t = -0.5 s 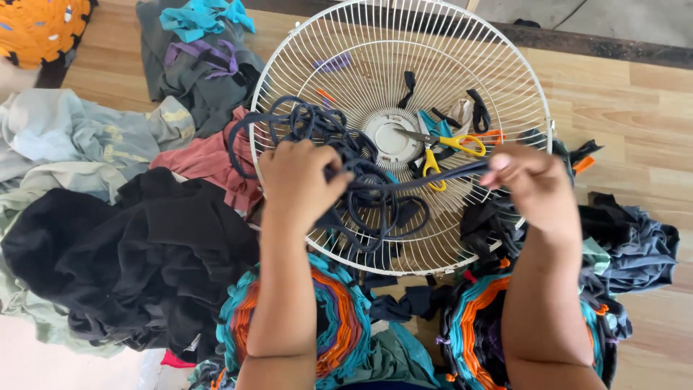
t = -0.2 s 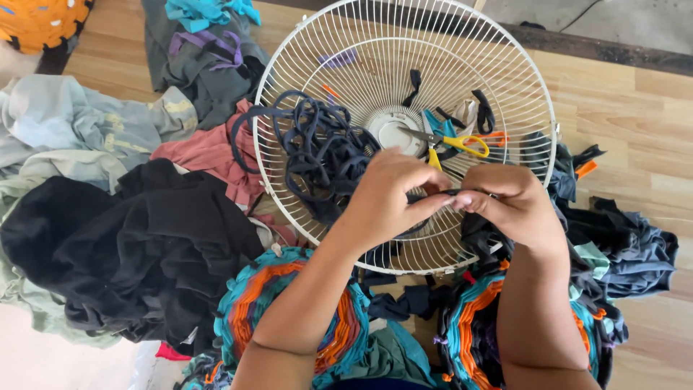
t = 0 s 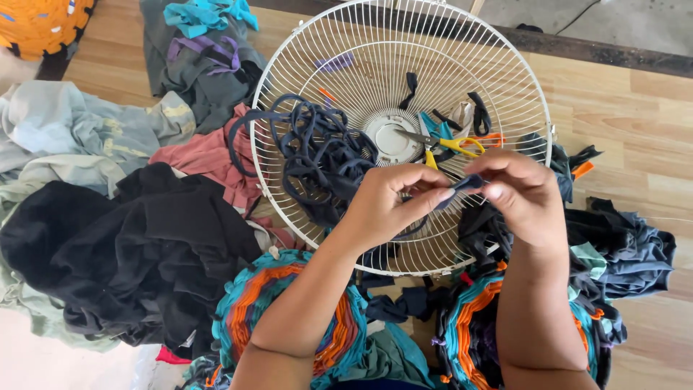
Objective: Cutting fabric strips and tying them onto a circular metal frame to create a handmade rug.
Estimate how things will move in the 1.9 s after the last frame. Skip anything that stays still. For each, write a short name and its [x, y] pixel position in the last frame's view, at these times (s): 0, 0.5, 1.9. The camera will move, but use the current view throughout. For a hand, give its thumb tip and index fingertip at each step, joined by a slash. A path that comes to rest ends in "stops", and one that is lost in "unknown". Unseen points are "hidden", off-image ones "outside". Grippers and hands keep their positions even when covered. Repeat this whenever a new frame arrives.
left hand: [446, 199]/[450, 189] [453, 196]/[445, 182] [465, 205]/[456, 193]
right hand: [482, 185]/[476, 170] [474, 187]/[469, 182] [466, 200]/[478, 189]

